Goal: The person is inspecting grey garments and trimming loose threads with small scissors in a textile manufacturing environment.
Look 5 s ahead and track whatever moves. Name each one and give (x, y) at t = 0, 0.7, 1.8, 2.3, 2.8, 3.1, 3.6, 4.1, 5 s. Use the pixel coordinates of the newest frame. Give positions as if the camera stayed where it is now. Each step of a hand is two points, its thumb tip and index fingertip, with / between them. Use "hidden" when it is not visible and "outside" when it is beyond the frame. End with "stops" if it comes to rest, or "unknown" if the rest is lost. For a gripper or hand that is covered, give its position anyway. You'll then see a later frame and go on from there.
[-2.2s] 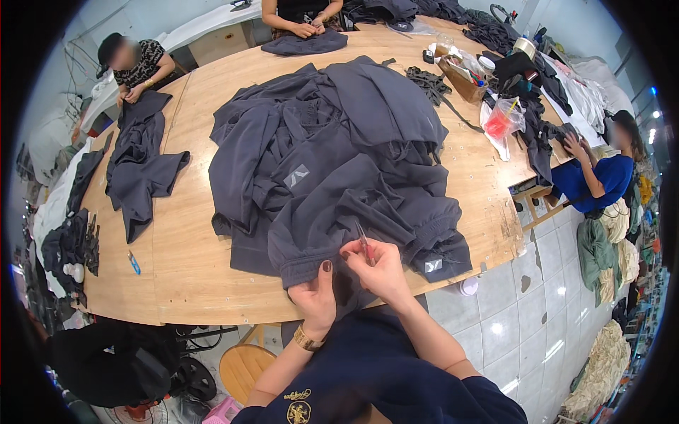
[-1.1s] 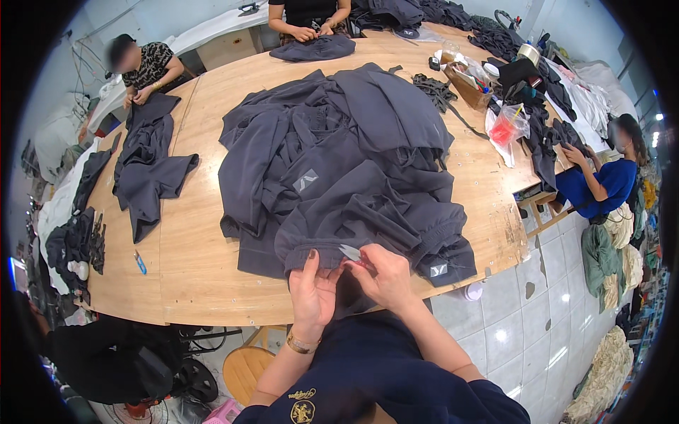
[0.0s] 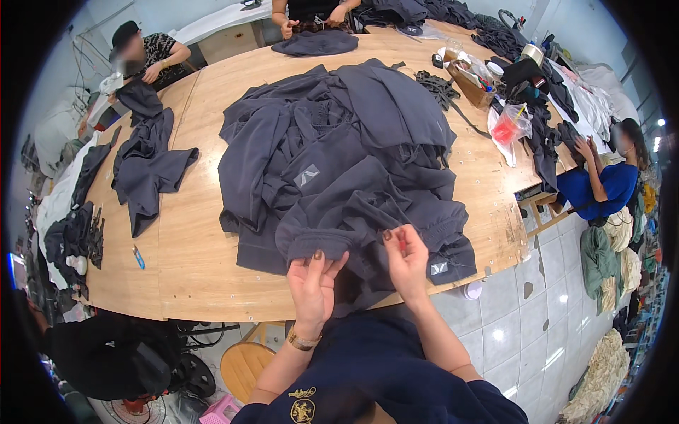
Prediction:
red-handled thread snips: (403, 244) (353, 259) (355, 260) (352, 264) (355, 270) (352, 309) (344, 311) (345, 307) (354, 280)
left hand: (319, 254)/(323, 242) (321, 257)/(322, 251) (315, 255)/(320, 244) (317, 256)/(322, 246) (305, 258)/(320, 246) (293, 249)/(317, 237) (292, 246)/(316, 234) (292, 245)/(316, 233) (325, 263)/(324, 242)
right hand: (383, 236)/(386, 244) (345, 268)/(363, 263) (345, 270)/(364, 264) (343, 273)/(361, 265) (339, 263)/(347, 245) (336, 291)/(338, 285) (337, 296)/(342, 296) (337, 292)/(332, 283) (345, 267)/(346, 246)

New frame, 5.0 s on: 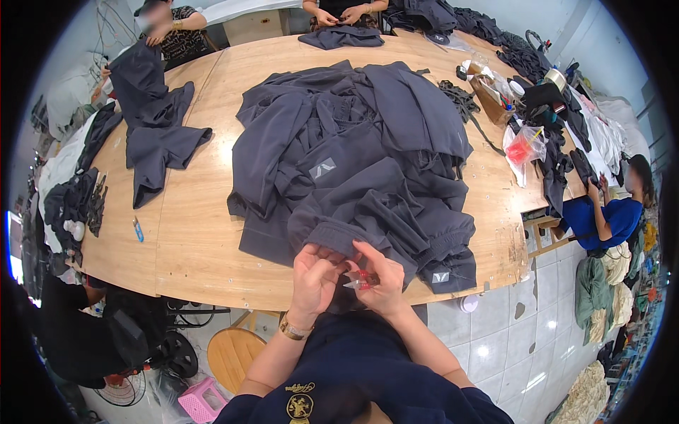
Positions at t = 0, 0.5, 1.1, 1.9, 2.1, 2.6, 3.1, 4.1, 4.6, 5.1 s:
grey shorts: (372, 223) (373, 223) (377, 227) (377, 238) (378, 233) stops
red-handled thread snips: (360, 279) (361, 304) (370, 255) (403, 247) (395, 231) (364, 268) (375, 247) (367, 251) (382, 245) (349, 289)
left hand: (333, 259)/(335, 237) (323, 263)/(340, 241) (336, 246)/(339, 237) (291, 232)/(321, 228) (297, 236)/(325, 231) (324, 246)/(329, 232) (318, 240)/(325, 229) (323, 242)/(328, 233) (325, 242)/(328, 231) (317, 240)/(323, 232)
right hand: (352, 265)/(356, 244) (354, 282)/(348, 269) (357, 262)/(357, 257) (385, 261)/(391, 255) (378, 234)/(378, 236) (348, 265)/(357, 263) (363, 258)/(374, 252) (359, 258)/(379, 254) (363, 254)/(373, 253) (339, 296)/(348, 278)

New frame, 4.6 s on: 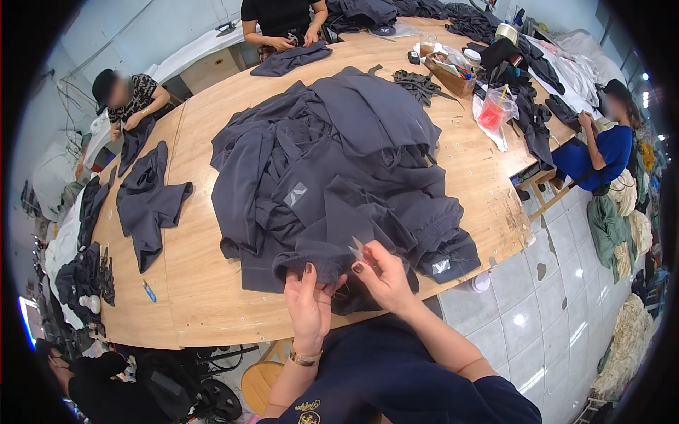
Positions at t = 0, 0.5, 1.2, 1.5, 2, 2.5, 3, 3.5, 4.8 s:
red-handled thread snips: (363, 253) (341, 303) (349, 264) (350, 268) (350, 270) (348, 268) (358, 258) (347, 280) (347, 268)
right hand: (346, 268)/(358, 264) (334, 312)/(337, 293) (345, 276)/(361, 265) (347, 278)/(361, 265) (344, 280)/(361, 268) (343, 281)/(361, 268) (340, 274)/(352, 263) (336, 296)/(348, 282) (336, 277)/(343, 269)

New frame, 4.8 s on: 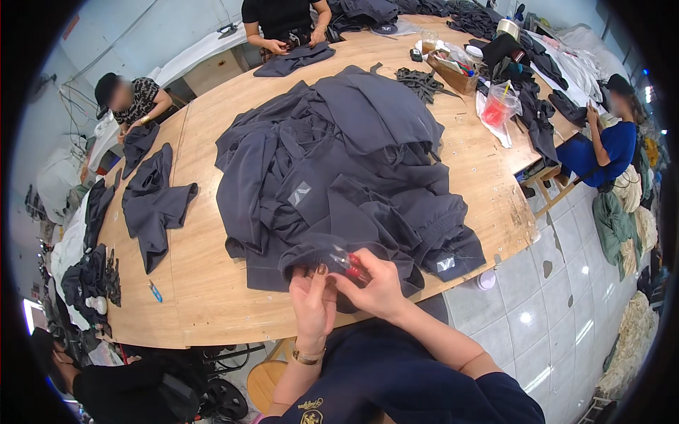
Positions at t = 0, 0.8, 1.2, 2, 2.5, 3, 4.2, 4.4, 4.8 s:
grey shorts: (363, 238) (362, 237) (362, 238) (378, 244) (379, 244) (360, 237) stops
left hand: (319, 266)/(316, 249) (311, 263)/(309, 252) (317, 265)/(307, 249) (327, 271)/(306, 258) (326, 267)/(319, 249) (316, 266)/(311, 251) stops
right hand: (341, 275)/(347, 268) (352, 276)/(369, 267) (350, 281)/(368, 267) (348, 276)/(350, 261) (352, 270)/(354, 255) (346, 264)/(349, 260) (346, 281)/(364, 269) stops

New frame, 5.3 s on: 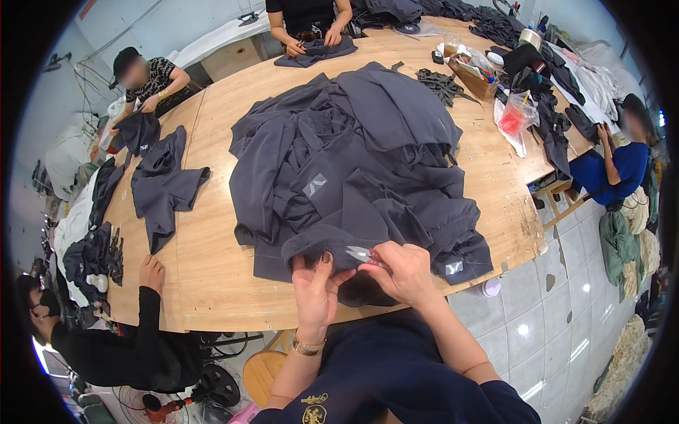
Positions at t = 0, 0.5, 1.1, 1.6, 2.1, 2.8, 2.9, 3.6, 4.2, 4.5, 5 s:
red-handled thread snips: (367, 255) (363, 260) (364, 264) (385, 246) (408, 231) (374, 221) (380, 222) (405, 223) (401, 228) (371, 260) (368, 260)
left hand: (324, 256)/(318, 238) (323, 254)/(319, 239) (323, 255)/(317, 240) (321, 254)/(316, 240) (316, 252)/(317, 245) (328, 256)/(322, 243) (333, 257)/(324, 244) (340, 261)/(326, 244) (329, 256)/(324, 245) (321, 253)/(319, 246) (329, 256)/(324, 246)
right hand: (360, 268)/(381, 259) (357, 272)/(375, 263) (360, 275)/(378, 265) (371, 258)/(390, 253) (381, 254)/(400, 250) (363, 239)/(368, 233) (371, 238)/(376, 230) (373, 251)/(390, 242) (376, 244)/(391, 241) (365, 270)/(384, 262) (365, 271)/(383, 262)

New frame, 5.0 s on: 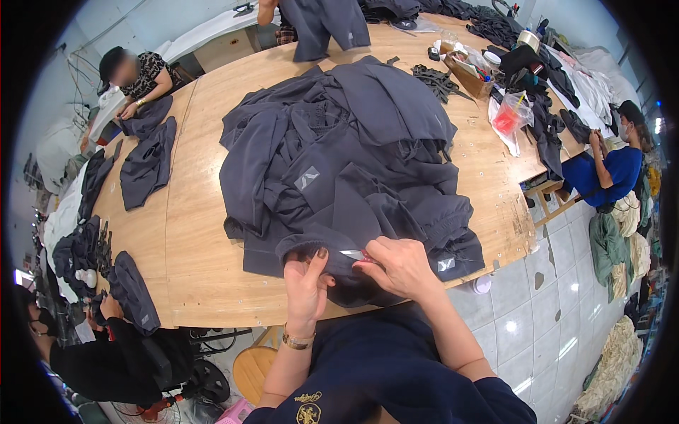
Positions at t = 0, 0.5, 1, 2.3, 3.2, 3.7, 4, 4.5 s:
red-handled thread snips: (361, 255) (365, 224) (367, 231) (382, 227) (365, 247) (358, 252) stops
left hand: (322, 251)/(316, 240) (324, 252)/(322, 241) (325, 252)/(322, 240) (349, 260)/(342, 243) (334, 258)/(330, 243) stops
right hand: (358, 267)/(376, 257) (357, 235)/(355, 233) (364, 237)/(363, 236) (364, 233)/(363, 233) (355, 260)/(369, 252) (351, 259)/(371, 259) stops

